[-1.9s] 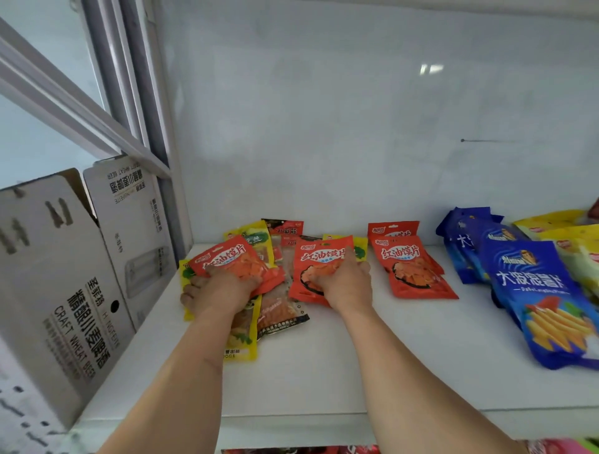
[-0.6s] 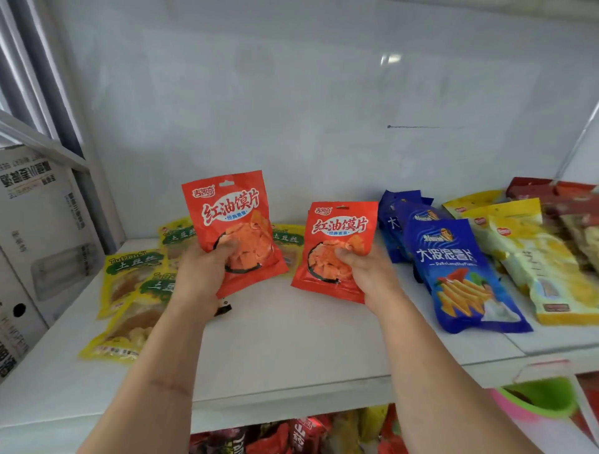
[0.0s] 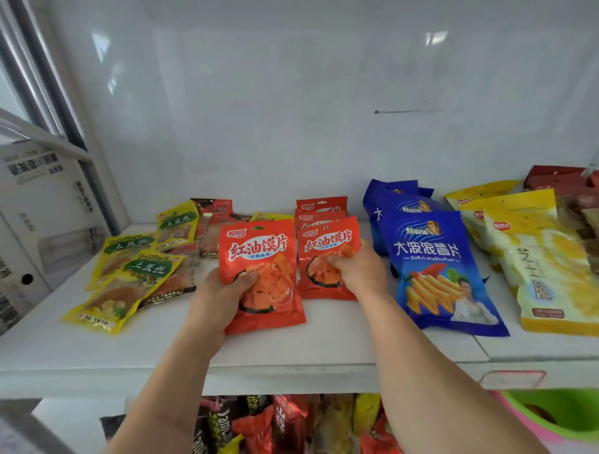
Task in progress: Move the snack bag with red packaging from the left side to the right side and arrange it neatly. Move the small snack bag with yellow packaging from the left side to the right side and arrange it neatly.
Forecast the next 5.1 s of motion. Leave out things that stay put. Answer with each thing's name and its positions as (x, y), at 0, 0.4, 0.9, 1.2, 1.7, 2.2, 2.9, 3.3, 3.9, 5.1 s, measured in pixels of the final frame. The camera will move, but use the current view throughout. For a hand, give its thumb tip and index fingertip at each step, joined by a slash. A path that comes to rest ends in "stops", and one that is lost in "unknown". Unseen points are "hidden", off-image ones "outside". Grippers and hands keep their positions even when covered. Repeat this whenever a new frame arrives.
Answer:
red snack bag: (261, 275) (301, 284) (334, 288) (335, 284) stops
red snack bag: (328, 257) (338, 249) (324, 234) stops
yellow snack bag: (271, 217) (271, 217) (271, 217) (271, 217) (271, 217) (271, 217) (223, 229) (220, 230) (227, 235) (257, 226)
yellow snack bag: (124, 291) (124, 291) (124, 291) (124, 291) (124, 291) (124, 291) (148, 285) (153, 283) (149, 287) (181, 232)
left hand: (257, 273)/(254, 266) (293, 276)/(280, 271) (320, 276)/(297, 271) (326, 273)/(302, 267) (293, 262)/(270, 253) (185, 239)/(174, 231) (163, 270)/(137, 256) (170, 267)/(144, 259) (161, 256)/(150, 255) (171, 230)/(184, 222)
right hand: (327, 254)/(344, 243) (359, 239)/(358, 245) (357, 242)/(356, 250) (355, 245)/(363, 245) (322, 230)/(328, 219) (249, 237)/(273, 228) (214, 240)/(228, 241) (218, 235)/(228, 227) (226, 239)/(231, 238) (244, 224)/(244, 231)

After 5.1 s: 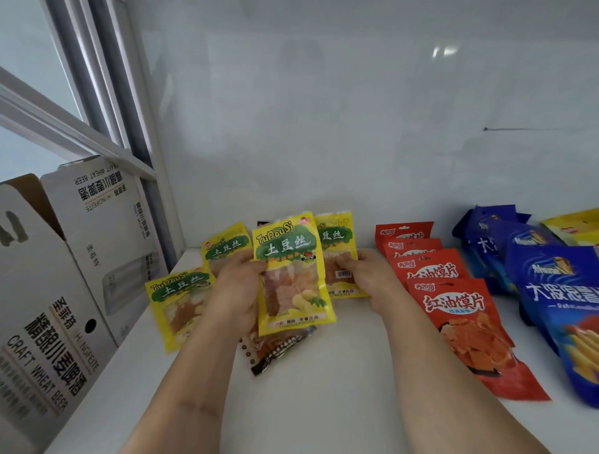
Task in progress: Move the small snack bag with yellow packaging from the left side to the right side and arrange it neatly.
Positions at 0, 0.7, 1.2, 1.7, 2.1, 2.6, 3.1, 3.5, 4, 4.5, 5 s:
yellow snack bag: (337, 255) (338, 249) (334, 232) (340, 235) stops
yellow snack bag: (292, 274) (297, 264) (335, 273) (350, 278) (330, 284) stops
yellow snack bag: (227, 248) (227, 248) (227, 248) (227, 248) (227, 248) (228, 258) (237, 251) (248, 241) (310, 243) (344, 291) (347, 282)
yellow snack bag: (183, 305) (183, 305) (183, 305) (183, 305) (183, 305) (195, 300) (196, 294) (196, 298) (211, 286) (281, 331) (324, 351)
left hand: (263, 266)/(276, 256) (275, 256)/(275, 245) (319, 268)/(309, 246) (330, 269)/(327, 251) (278, 258)/(277, 247) (208, 287)/(152, 295) (205, 289)/(161, 256) (181, 299)/(168, 260) (206, 276)/(155, 250) (275, 326)/(273, 298) (319, 344)/(311, 318)
right hand: (334, 255)/(331, 263) (349, 251)/(349, 261) (366, 232)/(355, 255) (353, 238)/(353, 253) (312, 230)/(318, 225) (225, 259)/(253, 253) (242, 257)/(245, 254) (255, 240)/(252, 233) (311, 240)/(317, 237) (343, 289)/(350, 286) (352, 295)/(364, 289)

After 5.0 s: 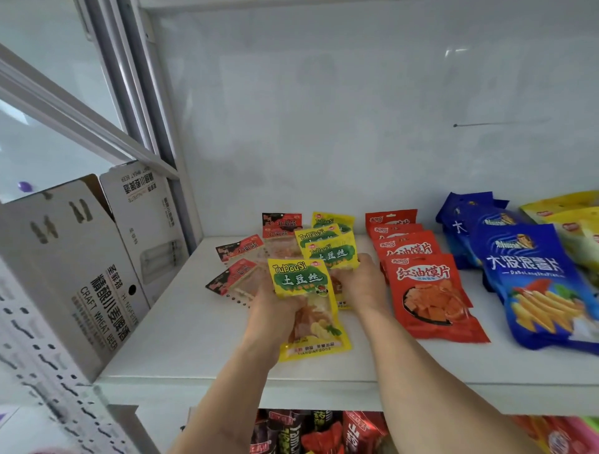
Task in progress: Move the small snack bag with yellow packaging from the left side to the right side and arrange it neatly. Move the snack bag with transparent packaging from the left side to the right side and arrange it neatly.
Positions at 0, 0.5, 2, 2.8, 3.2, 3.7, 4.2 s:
yellow snack bag: (309, 307) (335, 299) (353, 293) stops
transparent snack bag: (243, 253) (243, 253) (215, 240) (231, 279) stops
transparent snack bag: (282, 245) (282, 245) (263, 236) (264, 249) (257, 253) (242, 248) (246, 245)
left hand: (303, 299)/(297, 279) (327, 290)/(322, 272) (263, 258)/(262, 247) (265, 254)/(255, 252) (255, 253)/(242, 247) (233, 252)/(234, 248) (241, 251)/(241, 248)
right hand: (336, 267)/(348, 264) (353, 255)/(357, 262) (271, 233)/(274, 240) (279, 231)/(284, 240) (276, 234)/(278, 241) (270, 226)/(265, 236) (272, 234)/(274, 241)

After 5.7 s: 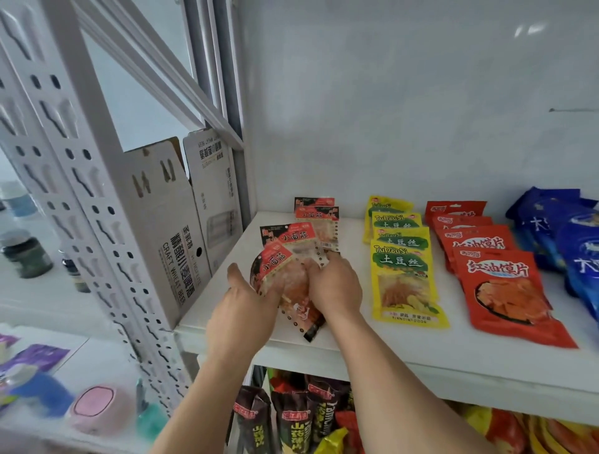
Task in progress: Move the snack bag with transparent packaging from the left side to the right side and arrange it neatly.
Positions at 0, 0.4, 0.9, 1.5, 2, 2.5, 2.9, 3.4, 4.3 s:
transparent snack bag: (288, 288) (296, 285) (267, 273) (292, 277) (309, 280) (310, 287) (314, 294) (320, 291) (319, 264)
transparent snack bag: (298, 243) (305, 230) (315, 244) (314, 234) (314, 235) (314, 235) (314, 238) (308, 223) (308, 223)
transparent snack bag: (319, 226) (319, 226) (319, 226) (319, 226) (319, 226) (319, 226) (306, 209) (300, 210) (299, 207)
left hand: (278, 277)/(232, 260) (280, 283)/(253, 268) (246, 263)/(220, 241) (270, 262)/(252, 239) (290, 257)/(270, 241) (296, 248)/(274, 237) (303, 216)/(284, 218) (316, 247)/(302, 227) (324, 258)/(309, 234)
right hand: (309, 256)/(326, 254) (325, 251)/(325, 265) (333, 246)/(329, 255) (339, 243)/(341, 242) (339, 245)/(338, 243) (329, 245)/(349, 238) (327, 224)/(344, 225) (310, 204)/(327, 198) (301, 202)/(312, 203)

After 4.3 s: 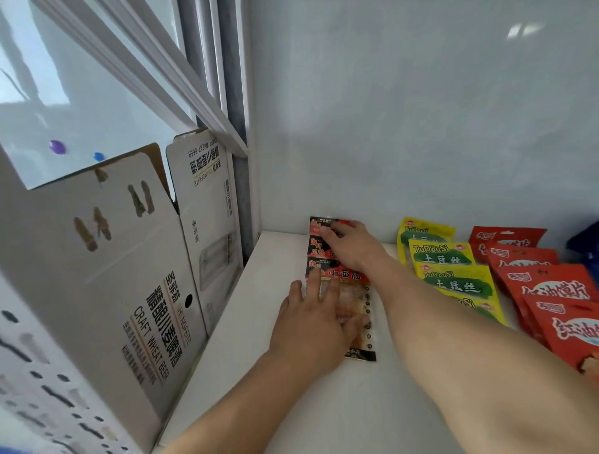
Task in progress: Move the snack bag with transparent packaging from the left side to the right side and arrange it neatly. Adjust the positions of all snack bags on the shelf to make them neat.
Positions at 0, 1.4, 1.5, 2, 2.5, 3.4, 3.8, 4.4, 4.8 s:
yellow snack bag: (442, 254) (442, 254) (442, 254) (442, 254) (439, 249) (410, 241) (403, 242) (416, 247) (420, 243)
yellow snack bag: (456, 281) (456, 281) (456, 281) (453, 280) (436, 271) (417, 256) stops
yellow snack bag: (473, 307) (473, 307) (473, 307) (461, 348) (444, 347) (451, 321) (441, 314) (436, 311) (438, 309)
transparent snack bag: (348, 311) (333, 308) stops
transparent snack bag: (321, 234) (334, 236) stops
left hand: (362, 313)/(335, 273) (425, 304)/(370, 262) (466, 327)/(407, 282) (472, 331)/(424, 294) (457, 281)/(398, 259) (493, 334)/(449, 287) (482, 325)/(447, 286) (462, 318)/(442, 286) (459, 311)/(433, 281)
right hand: (321, 226)/(330, 224) (476, 277)/(485, 257) (487, 291)/(498, 266) (476, 308)/(484, 284) (459, 290)/(467, 268) (423, 234)/(418, 228) (420, 222)/(409, 238) (457, 215)/(431, 233) (490, 242)/(462, 257)

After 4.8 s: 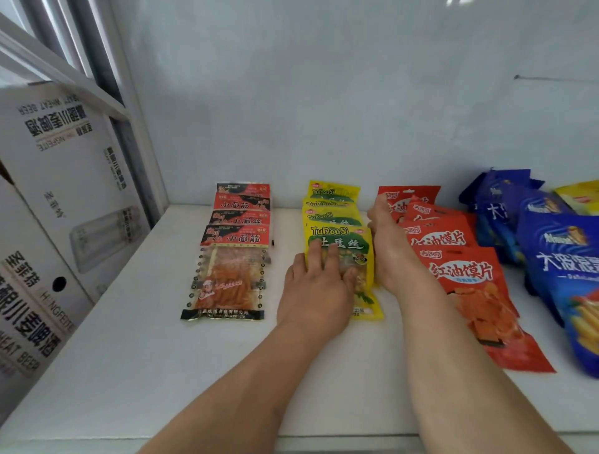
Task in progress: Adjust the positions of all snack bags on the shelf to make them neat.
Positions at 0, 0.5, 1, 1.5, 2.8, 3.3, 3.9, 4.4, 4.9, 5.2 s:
red snack bag: (477, 301) (477, 301) (464, 313) (464, 309) (464, 287) (454, 285) (451, 284) (451, 280) (463, 277) (440, 277)
red snack bag: (440, 235) (440, 235) (449, 237) (448, 237) (421, 224) stops
red snack bag: (436, 212) (436, 212) (436, 212) (453, 212) (407, 217) (402, 211) (396, 214) (417, 208) stops
yellow snack bag: (344, 267) (321, 271) stops
left hand: (348, 265)/(332, 239) (391, 260)/(366, 232) (453, 269)/(410, 240) (454, 235)/(420, 234) (506, 326)/(478, 272) (492, 312)/(460, 274) (495, 304)/(456, 264) (475, 292)/(421, 240) (480, 278)/(428, 227) (542, 273)/(493, 227)
right hand: (379, 197)/(355, 213) (394, 220)/(388, 218) (465, 252)/(486, 237) (464, 213)/(478, 220) (409, 193)/(402, 232) (408, 191)/(394, 201) (402, 198)/(392, 207) (484, 208)/(448, 223) (468, 224)/(476, 221) (590, 210)/(577, 213)

